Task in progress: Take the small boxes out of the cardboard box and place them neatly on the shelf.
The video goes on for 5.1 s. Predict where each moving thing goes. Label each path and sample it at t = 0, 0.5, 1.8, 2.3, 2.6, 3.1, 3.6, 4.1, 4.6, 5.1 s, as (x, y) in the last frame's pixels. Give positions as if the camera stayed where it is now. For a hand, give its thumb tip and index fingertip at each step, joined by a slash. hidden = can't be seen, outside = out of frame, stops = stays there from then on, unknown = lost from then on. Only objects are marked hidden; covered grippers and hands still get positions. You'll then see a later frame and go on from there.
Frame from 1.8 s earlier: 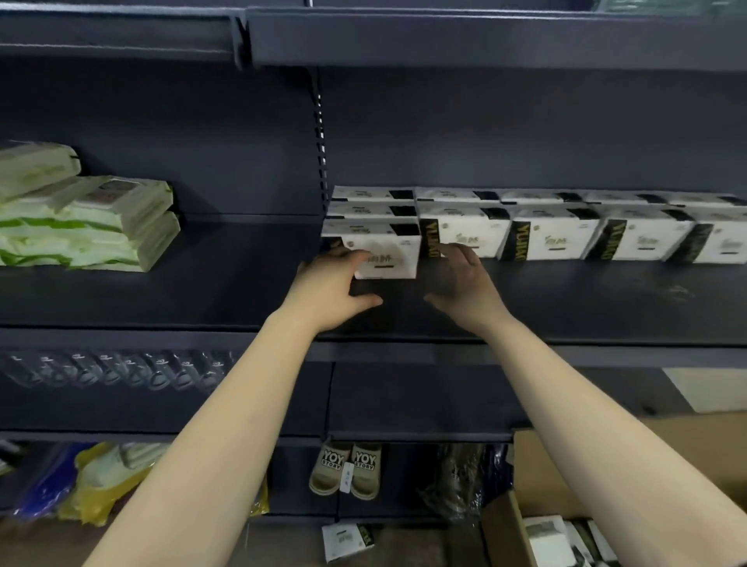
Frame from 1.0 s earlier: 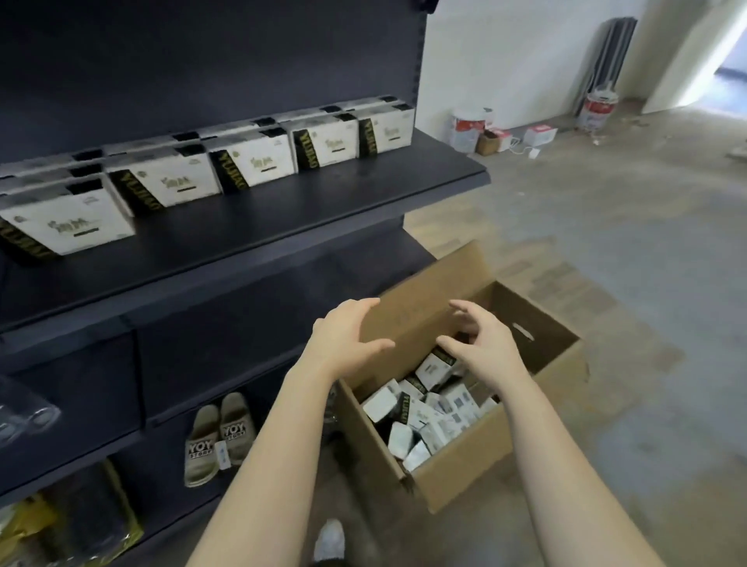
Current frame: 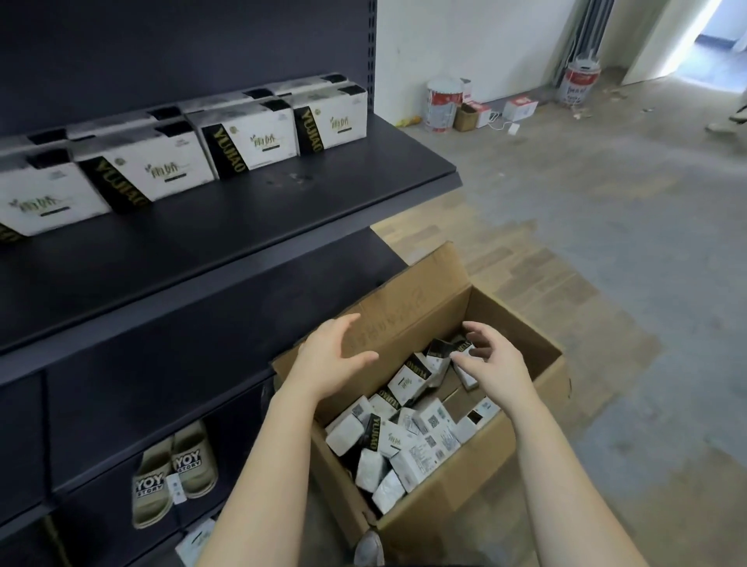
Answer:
small white and black tissue box: (419, 461) (419, 461) (419, 461) (416, 466) (419, 464) (417, 433) (417, 348) (425, 293) (460, 281) (466, 265)
left hand: (376, 350)/(357, 308) (387, 325)/(356, 297) (386, 435)/(354, 422) (391, 458)/(360, 446) (390, 453)/(363, 439) (401, 430)/(371, 415) (427, 364)/(354, 329) (443, 320)/(405, 301) (442, 315)/(437, 276) (471, 280)/(405, 248)
right hand: (453, 353)/(463, 322) (456, 313)/(453, 286) (436, 435)/(415, 421) (422, 458)/(403, 445) (422, 462)/(408, 447) (420, 428)/(401, 409) (419, 341)/(397, 322) (436, 266)/(417, 256) (454, 241)/(444, 265) (477, 248)/(463, 214)

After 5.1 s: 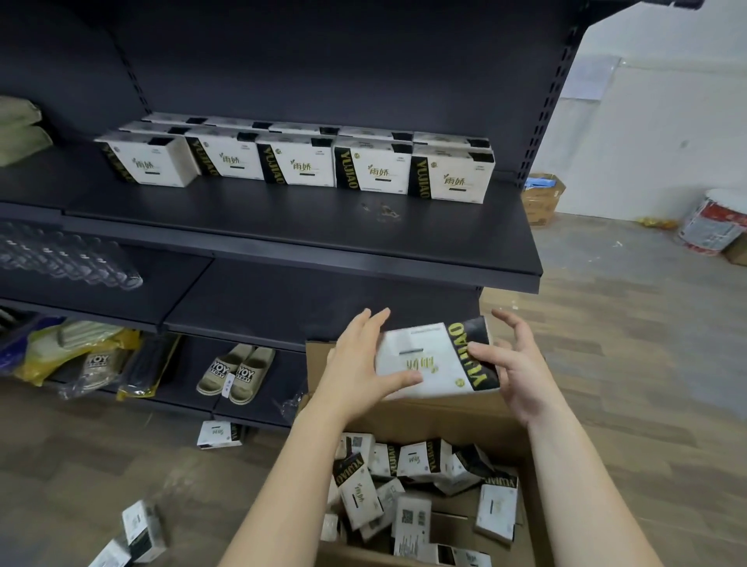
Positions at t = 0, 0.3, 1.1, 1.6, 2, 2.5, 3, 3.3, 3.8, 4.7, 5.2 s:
small white and black tissue box: (435, 359) (424, 392) (418, 330) (409, 322) (334, 309) (195, 261) (185, 213) (194, 197) (205, 169) (215, 165) (215, 165)
left hand: (422, 375)/(388, 305) (442, 394)/(431, 317) (399, 321)/(394, 320) (377, 338)/(377, 269) (310, 316)/(314, 278) (166, 263)/(176, 206) (117, 240)/(124, 187) (131, 230)/(143, 192) (162, 210)/(176, 185) (163, 229)/(179, 206) (189, 330)/(216, 297)
right hand: (465, 353)/(486, 314) (435, 380)/(443, 322) (450, 346)/(452, 318) (432, 328)/(429, 293) (352, 315)/(356, 275) (211, 274)/(232, 234) (195, 221)/(217, 183) (200, 209)/(220, 166) (213, 180)/(226, 149) (208, 205)/(224, 173) (232, 341)/(260, 306)

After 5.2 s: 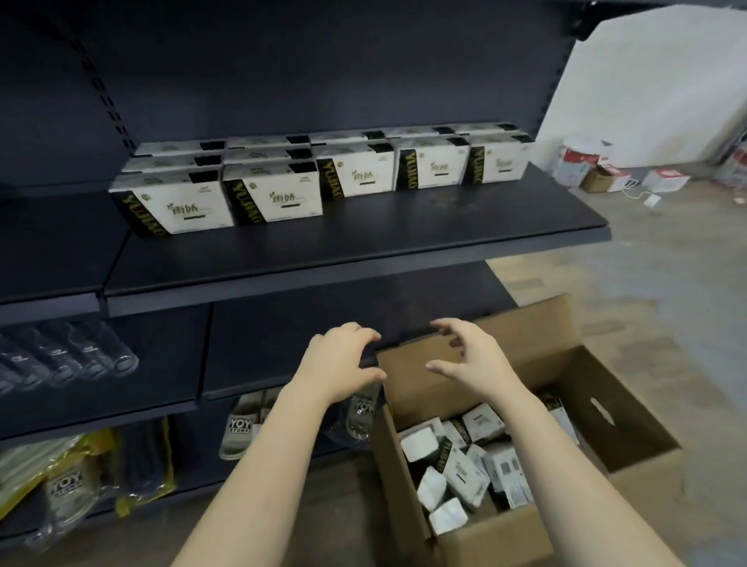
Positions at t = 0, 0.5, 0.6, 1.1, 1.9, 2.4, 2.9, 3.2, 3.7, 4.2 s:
small white and black tissue box: (419, 444) (419, 444) (419, 444) (419, 444) (419, 444) (419, 446) (420, 446) (434, 430) (474, 388) (504, 359)
left hand: (389, 369)/(384, 328) (518, 395)/(502, 351) (532, 401)/(512, 356) (512, 441)/(485, 400) (422, 457)/(405, 430) (401, 466)/(390, 443) (398, 467)/(390, 446) (411, 448)/(402, 433) (478, 411)/(447, 362) (506, 390)/(490, 349)
right hand: (425, 364)/(430, 322) (553, 395)/(548, 351) (570, 404)/(560, 359) (554, 434)/(535, 385) (466, 453)/(448, 415) (442, 457)/(423, 428) (439, 447)/(422, 429) (454, 432)/(438, 412) (499, 389)/(478, 356) (560, 355)/(541, 328)

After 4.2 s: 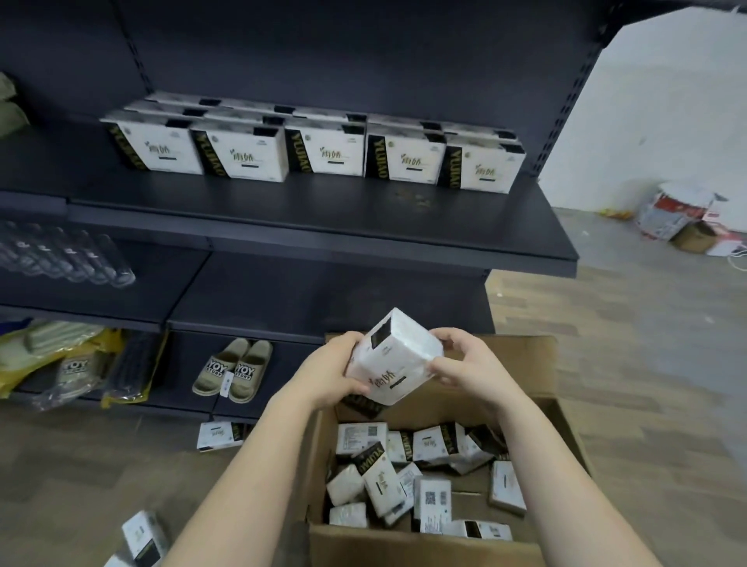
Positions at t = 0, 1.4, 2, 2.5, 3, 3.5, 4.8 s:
small white and black tissue box: (389, 361) (414, 393) (313, 212) (317, 190) (313, 169) (315, 158) (320, 161)
left hand: (367, 388)/(372, 344) (392, 388)/(398, 341) (275, 215)/(273, 156) (262, 187)/(264, 147) (264, 189)/(269, 158) (268, 189)/(272, 163) (371, 371)/(374, 325)
right hand: (425, 369)/(423, 337) (419, 405)/(423, 353) (339, 220)/(352, 178) (327, 209)/(352, 169) (330, 183)/(337, 151) (331, 176)/(335, 142) (428, 372)/(441, 320)

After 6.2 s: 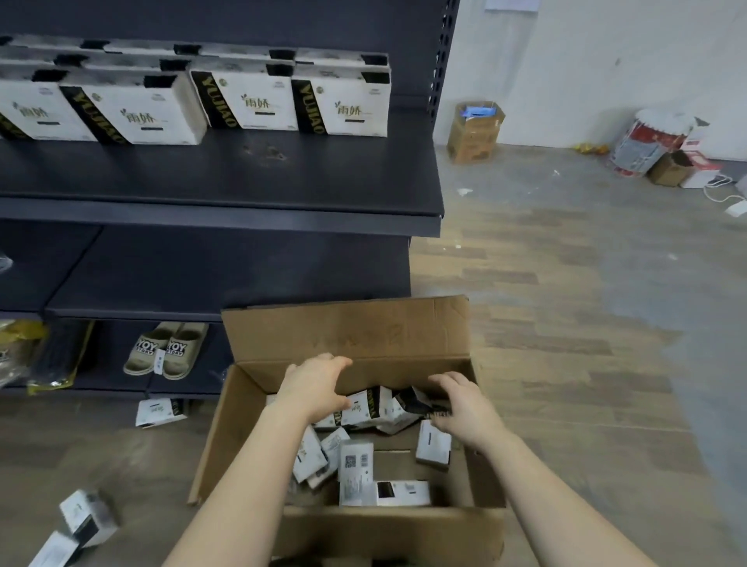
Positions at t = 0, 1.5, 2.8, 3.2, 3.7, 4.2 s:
small white and black tissue box: (399, 493) (383, 494) (387, 424) (399, 361) (397, 337) (393, 287)
left hand: (352, 398)/(352, 354) (350, 460)/(343, 430) (356, 420)/(349, 375) (380, 371)/(370, 316) (380, 383)/(368, 340) (401, 314)/(366, 315)
right hand: (431, 421)/(430, 376) (398, 499)/(368, 478) (397, 432)/(383, 402) (416, 365)/(404, 330) (437, 327)/(418, 289) (373, 392)/(398, 270)

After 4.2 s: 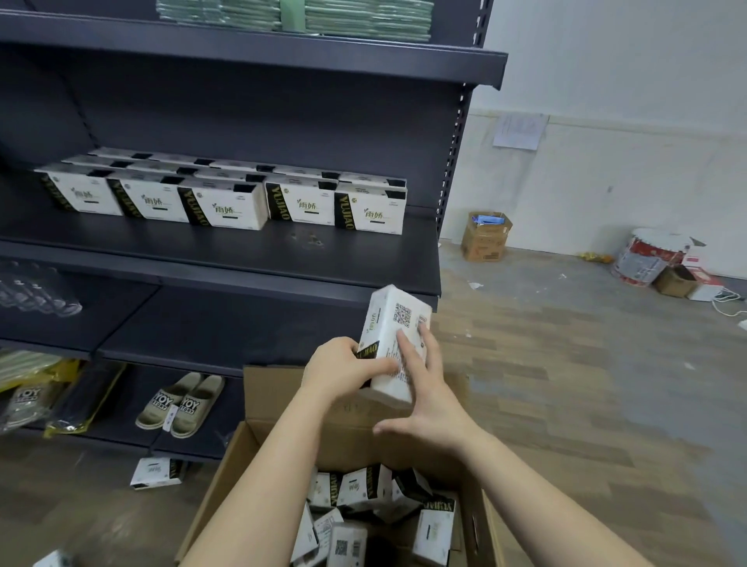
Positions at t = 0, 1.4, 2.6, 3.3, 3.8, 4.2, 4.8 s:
small white and black tissue box: (393, 345) (399, 365) (373, 268) (280, 224) (279, 205) stops
left hand: (398, 365)/(371, 365) (403, 355)/(390, 305) (345, 274)/(332, 225) (249, 242)/(244, 209) (244, 237)/(241, 209) (244, 242)/(242, 216) (264, 292)/(263, 264)
right hand: (370, 430)/(398, 330) (404, 345)/(420, 312) (385, 276)/(395, 241) (304, 243)/(314, 215) (302, 224)/(309, 199) (302, 221)/(309, 194) (305, 267)/(319, 245)

